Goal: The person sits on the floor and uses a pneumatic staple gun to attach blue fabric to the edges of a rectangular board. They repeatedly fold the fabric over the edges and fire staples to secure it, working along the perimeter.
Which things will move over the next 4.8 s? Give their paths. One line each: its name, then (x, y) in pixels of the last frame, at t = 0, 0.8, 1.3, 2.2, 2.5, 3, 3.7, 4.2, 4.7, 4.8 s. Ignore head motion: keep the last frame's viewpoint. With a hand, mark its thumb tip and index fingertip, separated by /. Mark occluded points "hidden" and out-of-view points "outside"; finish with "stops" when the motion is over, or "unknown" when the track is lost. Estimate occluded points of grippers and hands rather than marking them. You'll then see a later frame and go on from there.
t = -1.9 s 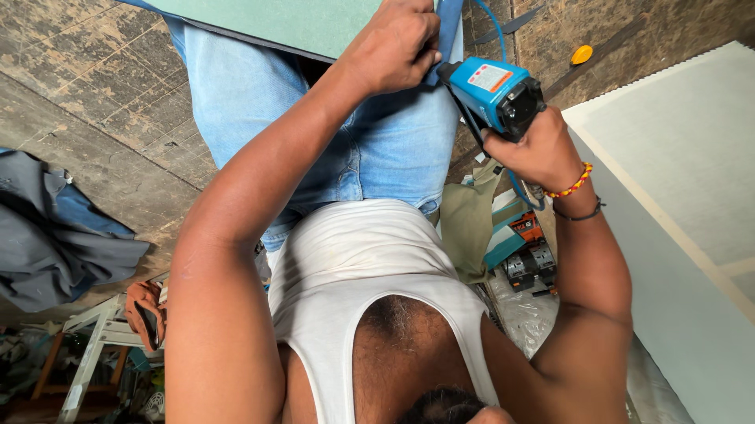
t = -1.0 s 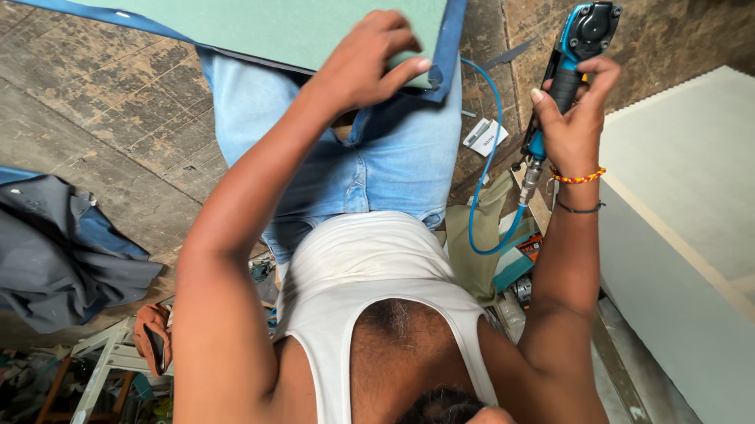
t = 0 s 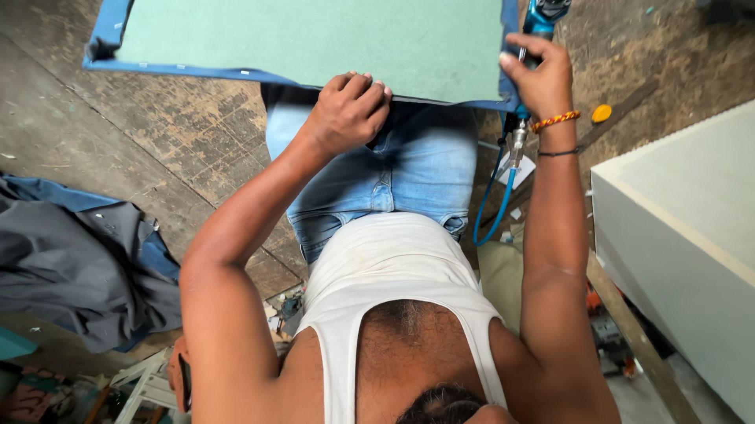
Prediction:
blue pneumatic staple gun: (537, 41) outside outside (526, 31) (515, 100) (604, 221) (560, 195) (571, 148) (472, 105) (462, 97)
green board with blue fabric covering: (313, 33) outside outside (304, 13) (363, 92) (372, 91) (362, 88) (374, 93) (375, 99) (374, 92)
left hand: (383, 98)/(384, 94) (425, 68)/(435, 53) outside (475, 105)/(464, 95) (468, 152)/(457, 142) (495, 153)/(484, 146) (501, 145)/(491, 136) (434, 167)/(435, 158) (413, 169)/(419, 161) (417, 166)/(420, 160)
right hand: (502, 59)/(511, 38) (463, 60)/(487, 58) outside (490, 123)/(512, 103) (496, 166)/(502, 149) (572, 250)/(593, 221) (539, 221)/(542, 227) (532, 179)/(594, 165) (475, 180)/(476, 158) (461, 176)/(459, 152)

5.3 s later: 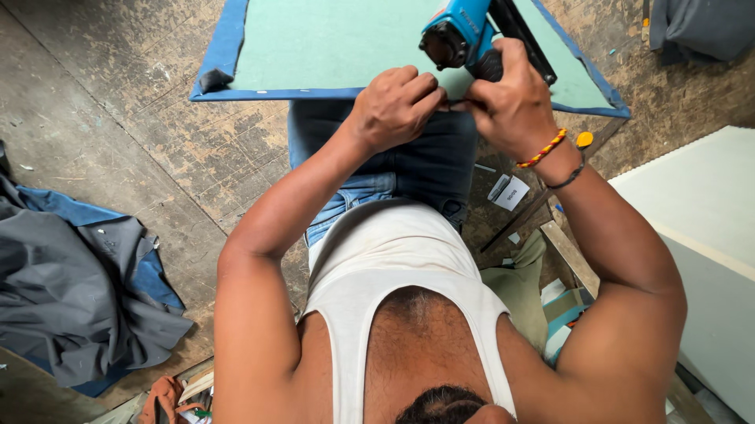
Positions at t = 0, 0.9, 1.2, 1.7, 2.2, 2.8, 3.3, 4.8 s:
blue pneumatic staple gun: (474, 38) (542, 125) (517, 121) (547, 126) (522, 120) (502, 121) (647, 200) (635, 101)
green board with blue fabric covering: (383, 38) (397, 72) (392, 72) (389, 63) (400, 66) (400, 62) (395, 59) (402, 46)
left hand: (433, 105)/(435, 96) (462, 108)/(447, 113) (464, 108)/(449, 112) (440, 115)/(428, 110) (440, 111)/(428, 110) (439, 110)/(429, 112) (548, 120)/(550, 116) (582, 103)/(569, 99)
right hand: (461, 107)/(474, 96) (522, 142)/(526, 147) (501, 143)/(506, 154) (532, 146)/(533, 150) (507, 146)/(510, 152) (491, 152)/(498, 157) (616, 210)/(648, 195) (629, 80)/(652, 79)

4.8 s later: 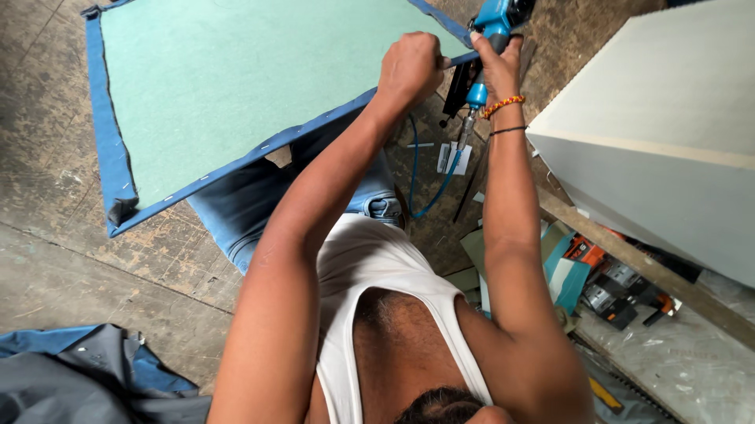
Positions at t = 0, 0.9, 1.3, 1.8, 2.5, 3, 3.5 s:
blue pneumatic staple gun: (490, 41) (496, 81) (489, 81) (490, 83) (516, 79) (467, 166) (437, 189)
green board with blue fabric covering: (254, 73) (244, 98) (242, 95) (246, 88) (241, 83) (245, 65) (220, 30)
left hand: (445, 61)/(432, 62) (442, 75)/(433, 70) (435, 79)/(430, 75) (435, 72)/(422, 55) (436, 56)/(415, 31) (437, 78)/(430, 74) outside
right hand: (473, 25)/(496, 14) (489, 85)/(495, 99) (481, 89)/(487, 99) (480, 94)/(489, 111) (504, 89)/(511, 99) (456, 173)/(463, 176) (422, 193)/(432, 195)

